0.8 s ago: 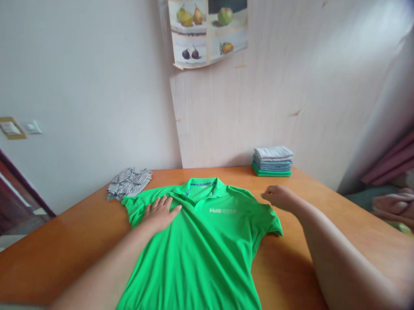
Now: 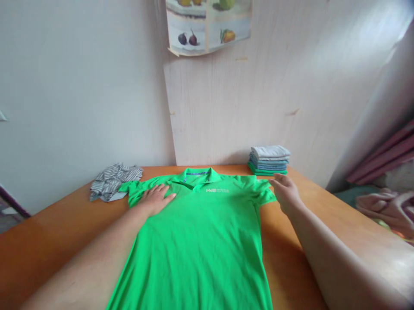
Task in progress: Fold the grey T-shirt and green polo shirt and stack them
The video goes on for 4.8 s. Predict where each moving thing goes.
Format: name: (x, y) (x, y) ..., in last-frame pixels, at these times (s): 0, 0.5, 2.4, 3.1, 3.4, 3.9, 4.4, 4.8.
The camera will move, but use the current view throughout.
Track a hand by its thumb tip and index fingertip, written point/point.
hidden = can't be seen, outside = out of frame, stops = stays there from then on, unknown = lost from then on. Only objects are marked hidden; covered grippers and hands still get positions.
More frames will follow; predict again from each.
green polo shirt: (197, 234) (200, 245) (194, 262) (197, 264) (202, 273) (198, 268) (201, 242) (200, 240)
left hand: (174, 195)/(168, 187) (167, 209)/(166, 202) (122, 282)/(128, 263) (144, 275)/(146, 253) outside/(133, 290) (178, 221)/(177, 228) (196, 202)/(199, 200) (189, 198)/(194, 200)
right hand: (268, 178)/(269, 177) (234, 209)/(235, 211) (259, 260)/(252, 229) (257, 250)/(252, 231) (266, 264)/(263, 256) (240, 235)/(243, 239) (223, 204)/(218, 199) (214, 189)/(211, 184)

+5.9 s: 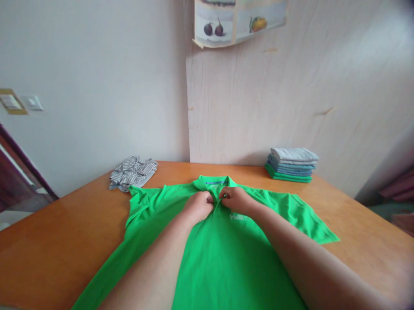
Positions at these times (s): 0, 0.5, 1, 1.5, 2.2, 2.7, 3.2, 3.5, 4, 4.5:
right hand: (226, 204)/(221, 201) (222, 204)/(220, 205) (219, 201)/(218, 200) (218, 204)/(217, 202) (224, 201)/(219, 197) (224, 201)/(219, 198) (221, 199)/(217, 195) (220, 200)/(219, 201) (220, 203)/(218, 202) (218, 203)/(216, 203)

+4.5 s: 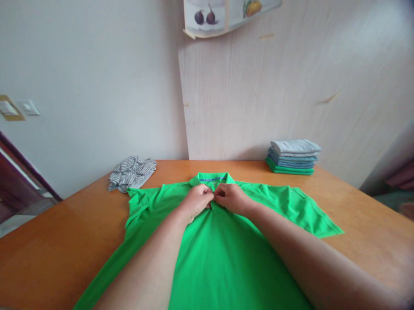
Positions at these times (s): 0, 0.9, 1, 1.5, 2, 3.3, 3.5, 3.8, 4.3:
left hand: (212, 199)/(213, 197) (212, 199)/(210, 192) (211, 200)/(209, 191) (212, 202)/(211, 191) (203, 195)/(206, 193) (213, 195)/(215, 193) stops
right hand: (217, 200)/(216, 200) (218, 202)/(216, 201) (217, 202)/(217, 200) (217, 198)/(219, 200) (225, 194)/(223, 196) (221, 193)/(217, 191) (221, 191)/(217, 192) (216, 190)/(214, 189) (217, 190)/(219, 187)

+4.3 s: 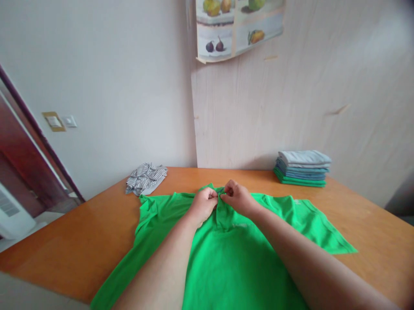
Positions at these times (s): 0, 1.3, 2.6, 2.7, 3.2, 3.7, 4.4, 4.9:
left hand: (218, 201)/(217, 199) (216, 203)/(212, 194) (208, 205)/(216, 195) (209, 204)/(215, 198) (210, 197)/(209, 194) (206, 194)/(208, 188) (202, 195)/(203, 193) (204, 196)/(202, 192)
right hand: (223, 197)/(225, 195) (219, 200)/(222, 202) (229, 203)/(226, 200) (230, 201)/(229, 201) (228, 201)/(228, 201) (234, 196)/(228, 188) (234, 194)/(230, 192) (239, 195)/(237, 189)

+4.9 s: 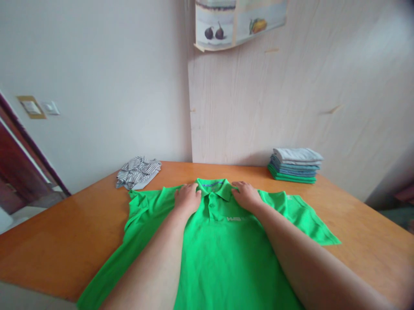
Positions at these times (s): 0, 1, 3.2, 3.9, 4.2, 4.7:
green polo shirt: (213, 245) (215, 246) (213, 233) (213, 235) (213, 236) (212, 240)
left hand: (198, 191)/(197, 187) (192, 191)/(190, 188) (233, 187)/(230, 181) (214, 184)/(208, 180) (209, 181)/(206, 177) (185, 190)/(182, 185)
right hand: (233, 190)/(232, 185) (224, 195)/(228, 185) (253, 175)/(249, 172) (227, 190)/(230, 181) (225, 194)/(229, 185) (225, 195)/(229, 185)

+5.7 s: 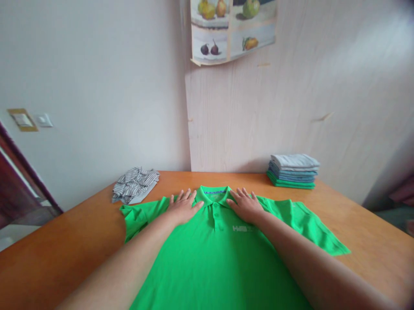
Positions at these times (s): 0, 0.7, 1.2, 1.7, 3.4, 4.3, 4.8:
green polo shirt: (216, 251) (216, 236) (215, 241) (219, 254) hidden hidden (203, 260)
right hand: (227, 202)/(230, 192) (222, 193)/(227, 184) (256, 185)/(255, 189) (285, 213)/(286, 205) (226, 223)/(231, 208) stops

